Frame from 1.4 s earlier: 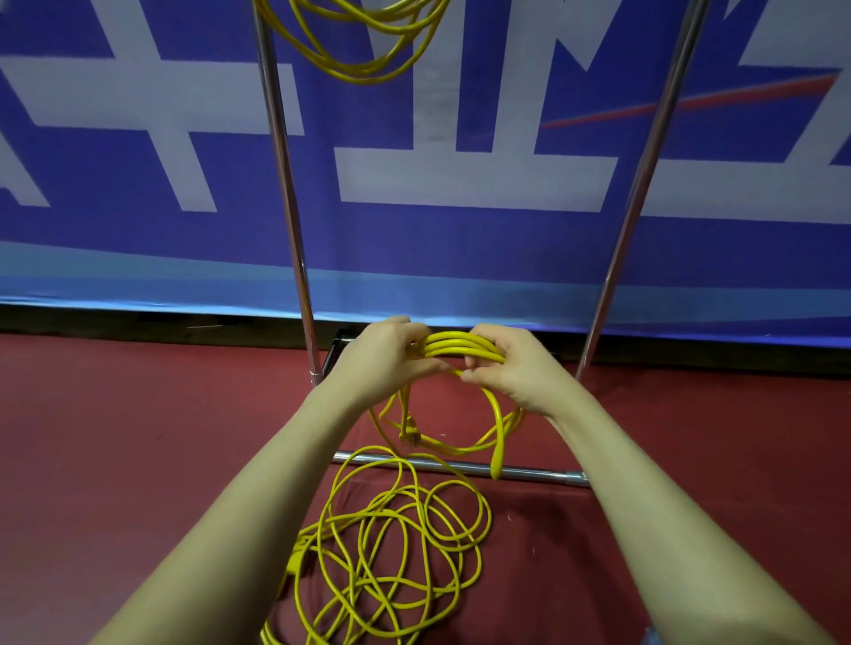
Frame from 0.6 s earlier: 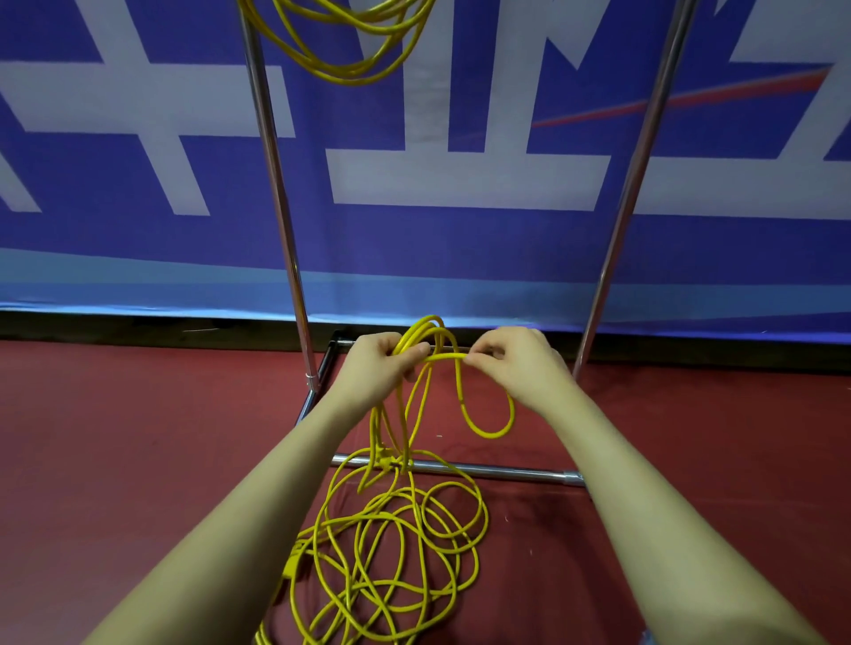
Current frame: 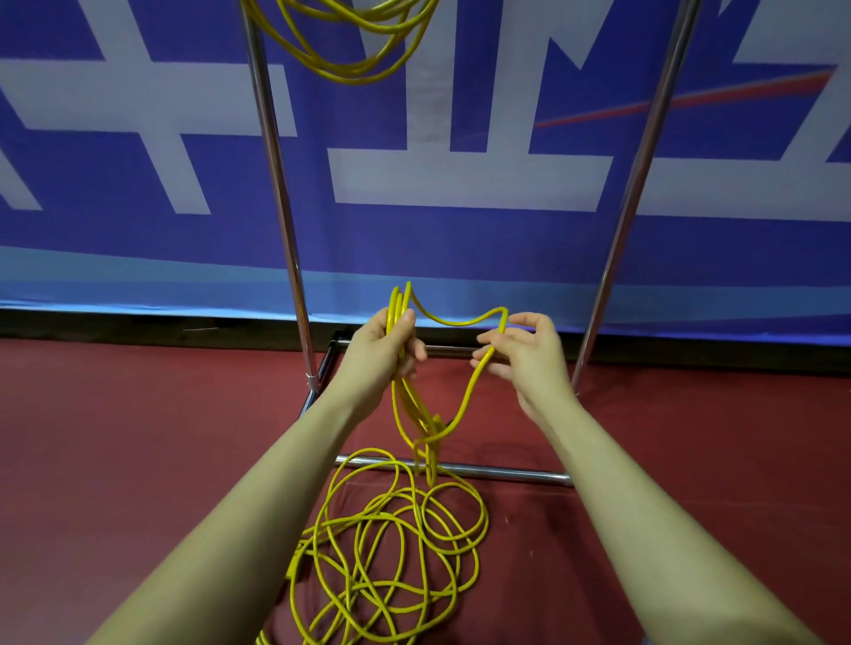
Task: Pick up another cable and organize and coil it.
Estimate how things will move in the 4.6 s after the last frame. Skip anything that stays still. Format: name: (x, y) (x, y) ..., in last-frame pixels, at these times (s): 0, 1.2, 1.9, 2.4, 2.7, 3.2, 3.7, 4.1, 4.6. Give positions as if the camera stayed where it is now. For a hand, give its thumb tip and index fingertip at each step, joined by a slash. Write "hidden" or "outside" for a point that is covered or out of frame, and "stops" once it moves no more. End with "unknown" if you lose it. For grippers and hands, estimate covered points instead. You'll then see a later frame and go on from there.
yellow extension cable: (423, 439) (419, 427) (390, 432) (405, 442) (392, 443) (378, 446) (391, 443) (364, 456) (375, 455)
left hand: (414, 312)/(414, 330) (430, 325)/(407, 314) (402, 312)/(412, 309) (431, 323)/(441, 343) (410, 308)/(425, 326) (418, 335)/(427, 350) (433, 336)/(417, 345) (412, 329)/(405, 360) (445, 366)/(432, 377)
right hand: (493, 338)/(506, 323) (426, 369)/(437, 368) (494, 356)/(486, 359) (479, 342)/(488, 344) (511, 334)/(518, 334) (457, 377)/(456, 376) (488, 362)/(496, 367) (499, 356)/(500, 354) (459, 373)/(463, 369)

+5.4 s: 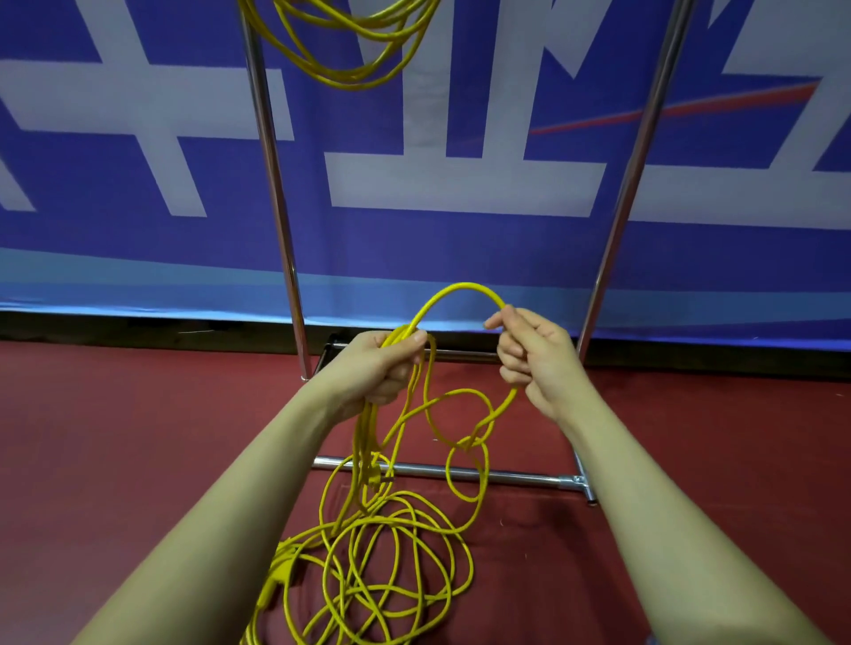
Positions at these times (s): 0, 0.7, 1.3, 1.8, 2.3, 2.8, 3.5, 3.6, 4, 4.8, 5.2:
yellow extension cable: (368, 450) (409, 452) (422, 420) (391, 432) (402, 438) (424, 444) (419, 428) (418, 427) (387, 428) (372, 440) (403, 446)
left hand: (425, 334)/(411, 358) (466, 404)/(473, 391) (421, 299)/(416, 293) (411, 303)/(414, 310) (452, 351)/(460, 354) (481, 393)/(480, 379) (425, 299)/(419, 298) (427, 297)/(420, 298) (410, 298)/(422, 312) (420, 322)/(426, 334) (444, 338)/(446, 361)
right hand: (502, 310)/(488, 328) (507, 279)/(487, 288) (442, 388)/(443, 385) (529, 330)/(517, 344) (536, 293)/(528, 303) (554, 270)/(530, 272) (415, 383)/(417, 367) (417, 381)/(427, 372) (531, 318)/(516, 321) (463, 379)/(467, 390) (462, 357)/(475, 351)

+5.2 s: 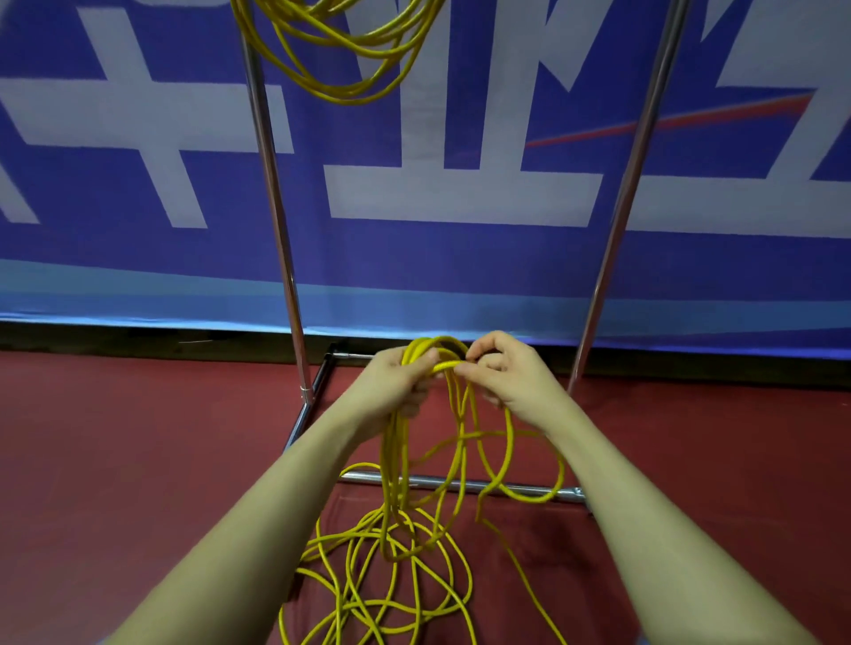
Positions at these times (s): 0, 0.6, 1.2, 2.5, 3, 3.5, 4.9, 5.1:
yellow extension cable: (398, 459) (361, 454) (404, 444) (364, 461) (371, 458) (386, 451) (418, 462) (418, 452)
left hand: (438, 349)/(440, 373) (410, 323)/(416, 357) (400, 309)/(407, 328) (410, 349)/(421, 369) (421, 346)/(421, 371) (406, 321)/(409, 339) (480, 416)/(486, 405) (463, 379)/(465, 371)
right hand: (457, 368)/(470, 362) (473, 352)/(477, 362) (484, 383)/(484, 380) (484, 347)/(486, 346) (483, 351)/(486, 340) (498, 367)/(502, 374) (529, 294)/(506, 295) (512, 301)/(494, 311)

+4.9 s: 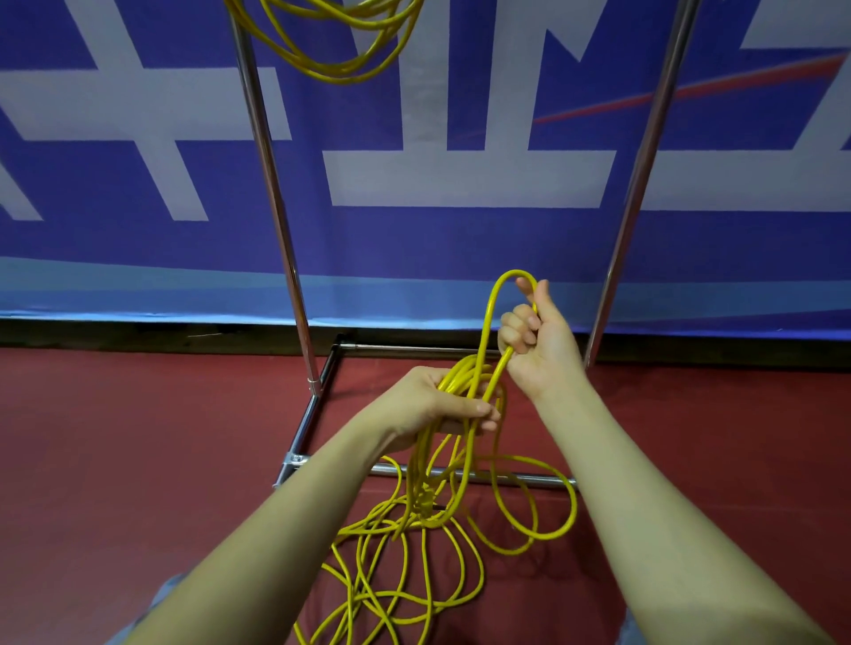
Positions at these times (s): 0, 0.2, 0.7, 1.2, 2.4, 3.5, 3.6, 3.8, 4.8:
yellow extension cable: (424, 459) (424, 448) (423, 432) (368, 448) (417, 436) (396, 436) (393, 436) (370, 437) (377, 434)
left hand: (488, 410)/(494, 398) (470, 372)/(472, 363) (422, 298)/(420, 295) (399, 319)/(408, 331) (423, 314)/(418, 305) (382, 313)/(392, 303) (402, 319)/(409, 308) (428, 349)/(438, 341) (382, 312)/(402, 305)
right hand: (538, 281)/(514, 282) (520, 289)/(501, 299) (442, 368)/(445, 367) (512, 320)/(500, 338) (438, 373)/(442, 372) (499, 372)/(492, 383) (484, 375)/(483, 391) (462, 377)/(474, 401) (508, 368)/(506, 373)

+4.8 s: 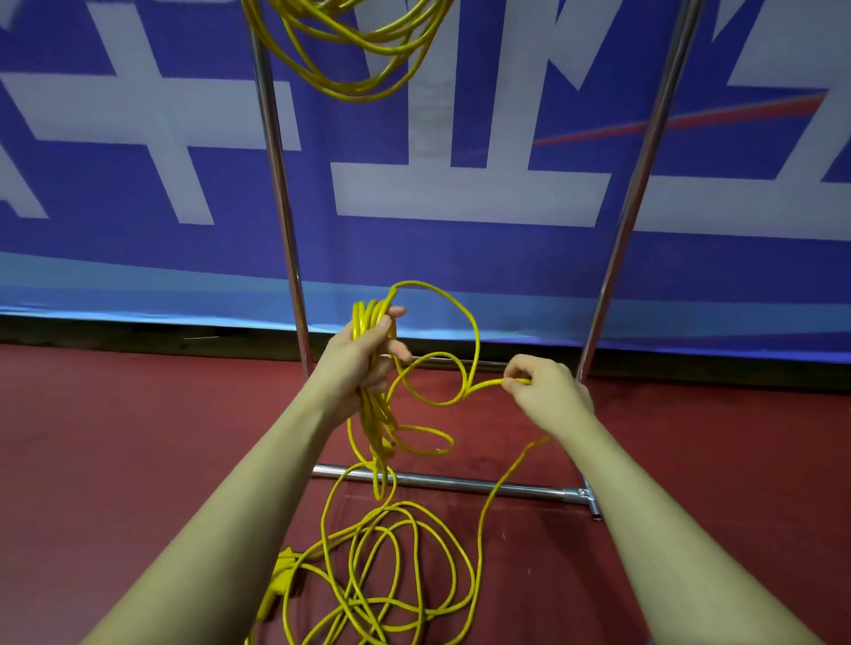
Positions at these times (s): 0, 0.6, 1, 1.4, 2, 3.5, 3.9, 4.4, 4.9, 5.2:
yellow extension cable: (379, 436) (373, 446) (386, 464) (382, 456) (387, 467) (364, 460) (366, 465) (382, 445) (388, 458) (413, 463)
left hand: (388, 318)/(407, 312) (395, 324)/(405, 325) (435, 380)/(433, 387) (415, 347)/(423, 360) (435, 375)/(434, 386) (400, 340)/(401, 358) (422, 361)/(412, 379) (386, 313)/(391, 335) (441, 379)/(448, 381) (464, 410)/(469, 395)
right hand: (506, 376)/(504, 381) (471, 437)/(460, 436) (446, 400)/(457, 389) (483, 371)/(486, 369) (438, 394)/(439, 393) (471, 362)/(473, 364) (445, 362)/(446, 364) (487, 385)/(490, 381) (506, 300)/(491, 302) (510, 287)/(493, 290)

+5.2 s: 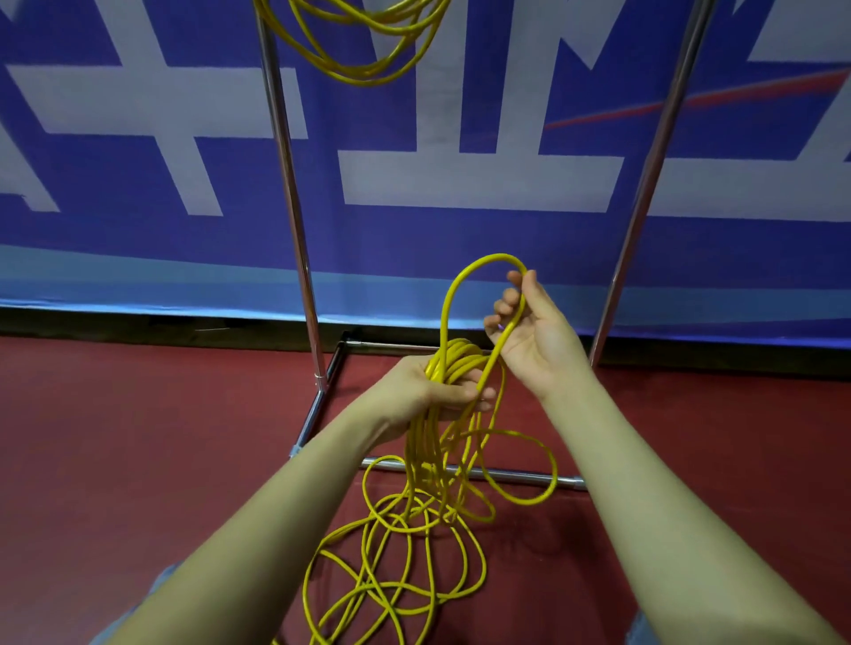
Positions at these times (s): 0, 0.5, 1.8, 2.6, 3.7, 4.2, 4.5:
yellow extension cable: (425, 450) (438, 422) (440, 424) (385, 434) (417, 439) (381, 437) (399, 449)
left hand: (476, 397)/(481, 382) (439, 317)/(434, 305) (445, 312)/(441, 306) (411, 316)/(423, 315) (425, 334)/(424, 346) (405, 326)/(415, 336) (437, 356)/(433, 368)
right hand: (522, 272)/(504, 276) (470, 365)/(460, 370) (466, 374)/(465, 372) (519, 363)/(516, 366) (487, 384)/(491, 380) (471, 410)/(471, 407) (452, 409)/(453, 406)

